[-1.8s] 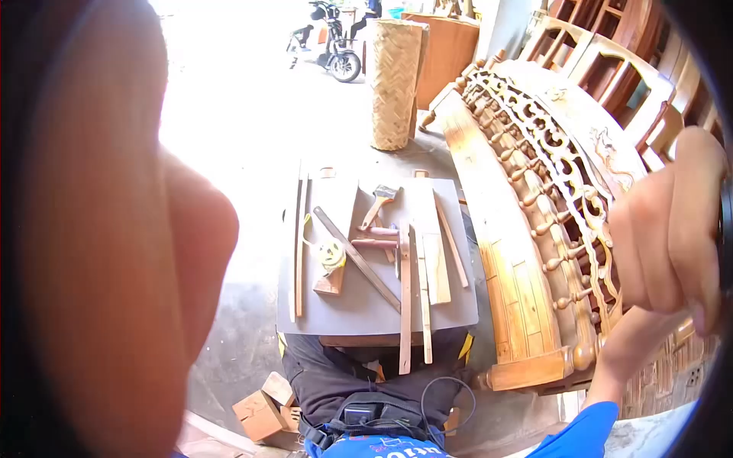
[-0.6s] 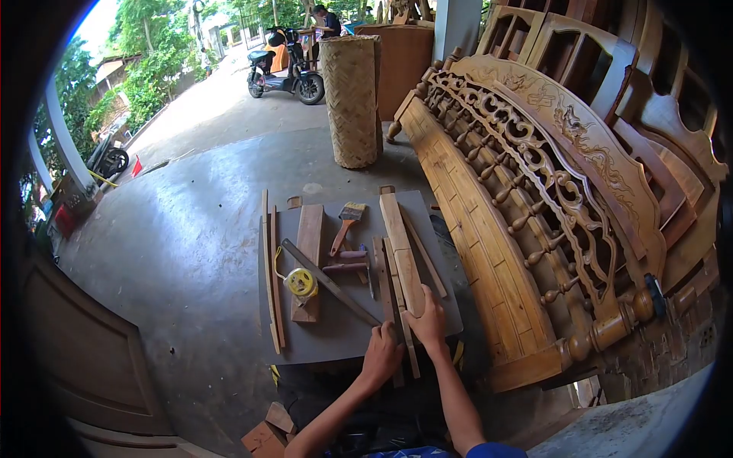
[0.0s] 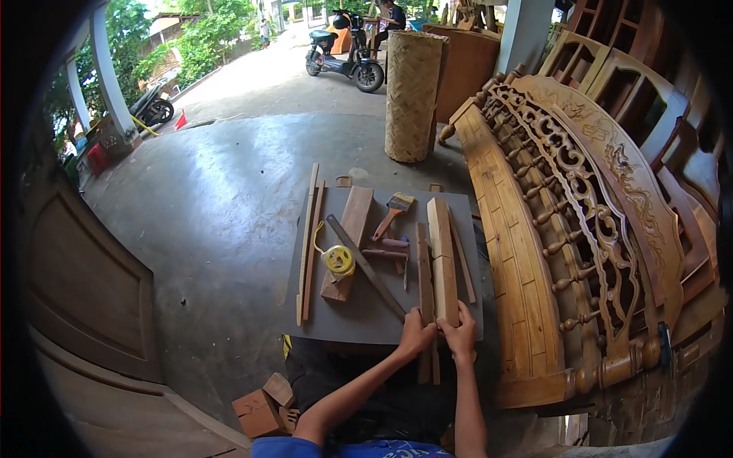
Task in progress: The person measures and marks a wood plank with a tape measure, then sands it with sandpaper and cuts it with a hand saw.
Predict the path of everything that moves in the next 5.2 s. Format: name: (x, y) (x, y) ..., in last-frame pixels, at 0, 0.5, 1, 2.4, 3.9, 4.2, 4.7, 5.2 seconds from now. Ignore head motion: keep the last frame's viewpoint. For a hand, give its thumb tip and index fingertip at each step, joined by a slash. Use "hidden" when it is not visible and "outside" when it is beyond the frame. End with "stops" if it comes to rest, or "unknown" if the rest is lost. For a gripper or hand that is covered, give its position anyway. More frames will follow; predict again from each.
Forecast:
yellow tape measure: (339, 259) (339, 259) (339, 259) (339, 259) (339, 259) (339, 259) (343, 258) (376, 334)
bunch of thin wood strips: (428, 301) (431, 305) (403, 307) (268, 361) (267, 352) stops
blue pen: (405, 267) (405, 267) hidden (409, 259) (480, 279) (470, 294) (465, 312) (466, 315)
left hand: (433, 322)/(421, 309) (434, 324)/(423, 308) (402, 319)/(397, 301) (274, 365)/(259, 360) (326, 286)/(320, 267) (361, 283)/(359, 250) (356, 273)/(348, 242) (398, 371)/(417, 337)
right hand: (440, 320)/(453, 301) (437, 320)/(450, 303) (448, 317)/(452, 308) (398, 274)/(416, 271) (477, 288)/(476, 282) (470, 304)/(476, 295) (463, 320)/(470, 304) (395, 355)/(398, 333)

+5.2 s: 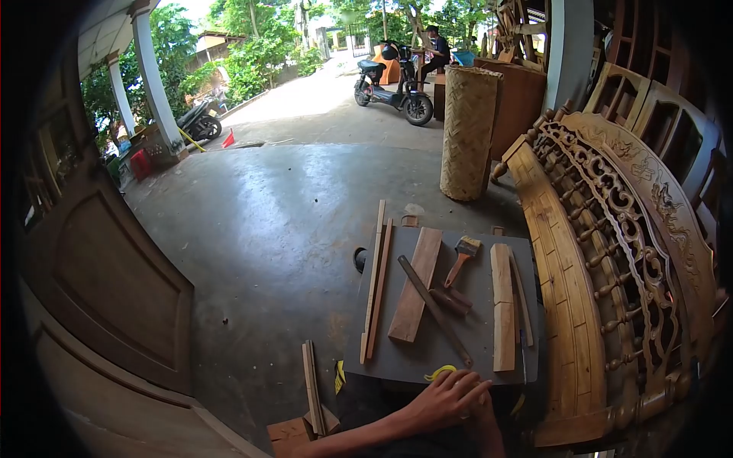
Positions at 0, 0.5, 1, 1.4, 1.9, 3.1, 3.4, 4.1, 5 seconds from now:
yellow tape measure: (451, 378) (471, 402) (478, 421) (494, 415) (494, 417) (539, 378) (542, 372) (550, 378) (547, 434)
reddish-brown wood plank: (416, 284) (416, 284) (416, 284) (416, 284) (416, 284) (416, 284) (416, 284) (416, 282) (478, 394)
metal ruler: (435, 310) (435, 310) (435, 310) (452, 304) (471, 302) (523, 310) stops
folded maroon sandpaper: (451, 300) (451, 300) (451, 300) (455, 302) hidden hidden (524, 295) stops
left hand: (467, 413)/(493, 382) (443, 412)/(439, 385) (427, 318)/(412, 291) (446, 307)/(435, 279) (477, 299)/(456, 272) (530, 299)/(532, 279) (531, 299)/(531, 278) (431, 287)/(416, 260) (481, 408)/(511, 398)
right hand: (467, 397)/(466, 376) (486, 412)/(466, 395) (485, 427)/(480, 403) (498, 418)/(499, 401) (503, 422)/(495, 407) (541, 374)/(539, 365) (543, 370)/(543, 362) (551, 375)/(552, 366) (553, 431)/(554, 425)

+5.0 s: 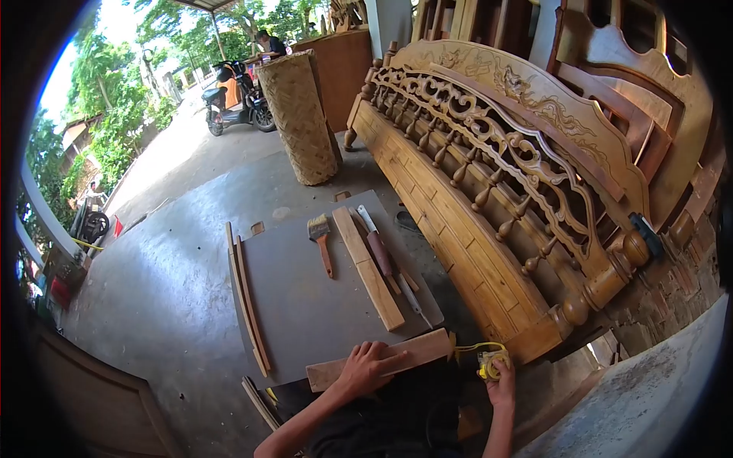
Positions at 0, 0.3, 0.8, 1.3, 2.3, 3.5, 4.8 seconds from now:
yellow tape measure: (493, 365) (486, 363) (453, 362) (385, 370) (407, 368) (442, 309) (426, 314)
reddish-brown wood plank: (380, 361) (362, 349) (344, 337) (318, 346) stops
left hand: (388, 373)/(409, 353) (379, 363)/(394, 340) (362, 349)/(373, 327) (360, 372)/(368, 367) (294, 392)/(298, 383) (278, 364)/(278, 360) (276, 364)/(277, 362)
right hand: (496, 360)/(496, 353) (489, 360)/(490, 352) (455, 359)/(455, 349) (383, 386)/(384, 358) (401, 390)/(403, 353) (445, 320)/(436, 305) (428, 326)/(421, 309)

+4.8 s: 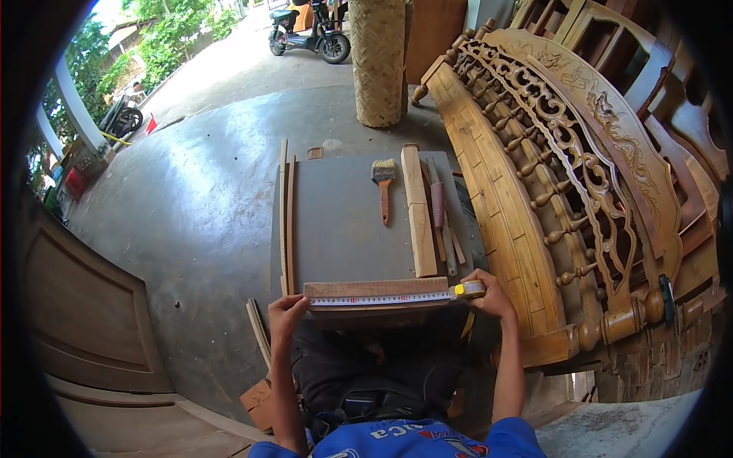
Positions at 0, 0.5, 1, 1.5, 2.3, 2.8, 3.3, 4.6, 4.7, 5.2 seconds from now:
yellow tape measure: (470, 290) (472, 287) (468, 288) (467, 290) (469, 286) (451, 321) (366, 357) (369, 327) (368, 327) (377, 352)
left hand: (305, 299)/(305, 296) (305, 299)/(305, 296) (304, 299)/(304, 296) (306, 299)/(302, 297) (307, 301)/(305, 297) (290, 268)/(290, 263) (363, 275)/(365, 269) (368, 281)/(365, 279) stops
right hand: (467, 302)/(467, 284) (472, 301)/(469, 282) (470, 300)/(465, 283) (472, 299)/(466, 283) (459, 297)/(459, 280) (441, 343)/(442, 304) (356, 350)/(356, 347) (357, 324)/(363, 319) (356, 324)/(364, 319) (367, 348)/(369, 332)

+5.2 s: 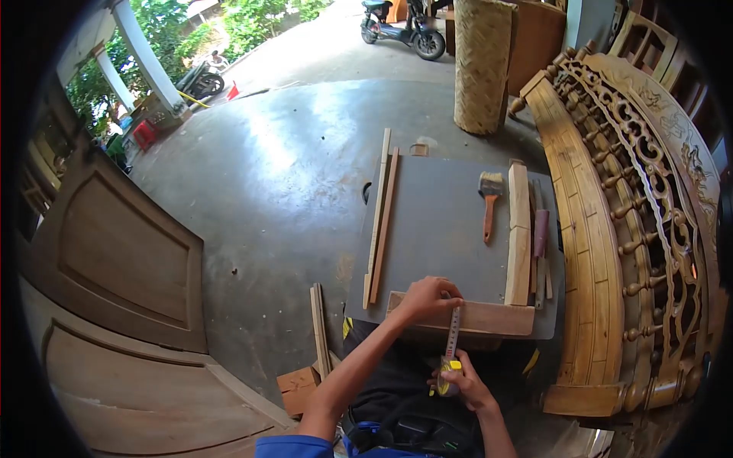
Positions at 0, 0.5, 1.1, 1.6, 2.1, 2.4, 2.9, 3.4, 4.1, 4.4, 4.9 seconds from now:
yellow tape measure: (450, 376) (480, 382) (470, 380) (459, 375) (454, 375) (451, 377) (460, 377) (466, 376) (466, 249) (440, 226) (445, 229)
left hand: (459, 302)/(457, 297) (464, 333)/(479, 298) (461, 314)/(466, 301) (460, 311)/(473, 297) (458, 312)/(472, 301) (458, 313)/(473, 304) (456, 314)/(476, 300) (460, 316)/(478, 295) (459, 317)/(463, 297) (462, 316)/(463, 295) (462, 317)/(472, 296)
right hand: (444, 371)/(445, 353) (484, 375)/(476, 358) (485, 365)/(461, 359) (473, 356)/(447, 359) (467, 360)/(447, 356) (456, 363)/(449, 353) (470, 366)/(454, 351) (478, 366)/(453, 361) (452, 265)/(473, 238) (434, 239)/(450, 210) (533, 215)/(538, 209)

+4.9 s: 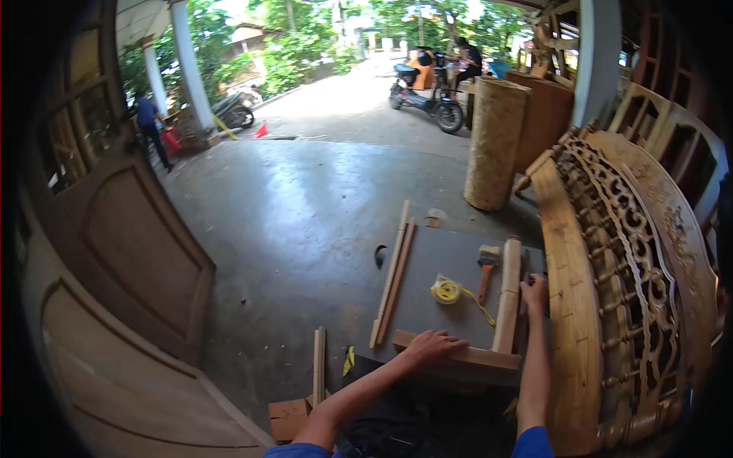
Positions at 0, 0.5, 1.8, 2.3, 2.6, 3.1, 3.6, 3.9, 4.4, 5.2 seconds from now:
reddish-brown wood plank: (456, 352) (457, 352) (467, 340) (436, 305) (429, 321) (456, 300) (458, 298) (450, 303) (459, 309) (453, 307)
folded maroon sandpaper: (529, 286) (512, 284) (588, 294) (476, 320) (462, 323) (467, 314) (477, 298) (467, 298) (473, 314) (473, 307)
left hand: (454, 360)/(464, 344) (452, 359)/(463, 344) (456, 351)/(463, 327) (446, 312)/(434, 282) (398, 329)/(412, 279) (444, 293)/(452, 268) (455, 288)/(464, 266) (437, 294)/(455, 277) (441, 291)/(463, 267) (433, 291)/(452, 271)
right hand: (522, 282)/(527, 277) (514, 271)/(511, 266) (591, 285)/(594, 277) (470, 329)/(476, 304) (459, 338)/(462, 306) (459, 330)/(471, 290) (487, 311)/(479, 277) (487, 306)/(470, 280) (486, 314)/(474, 293) (480, 315)/(475, 288)

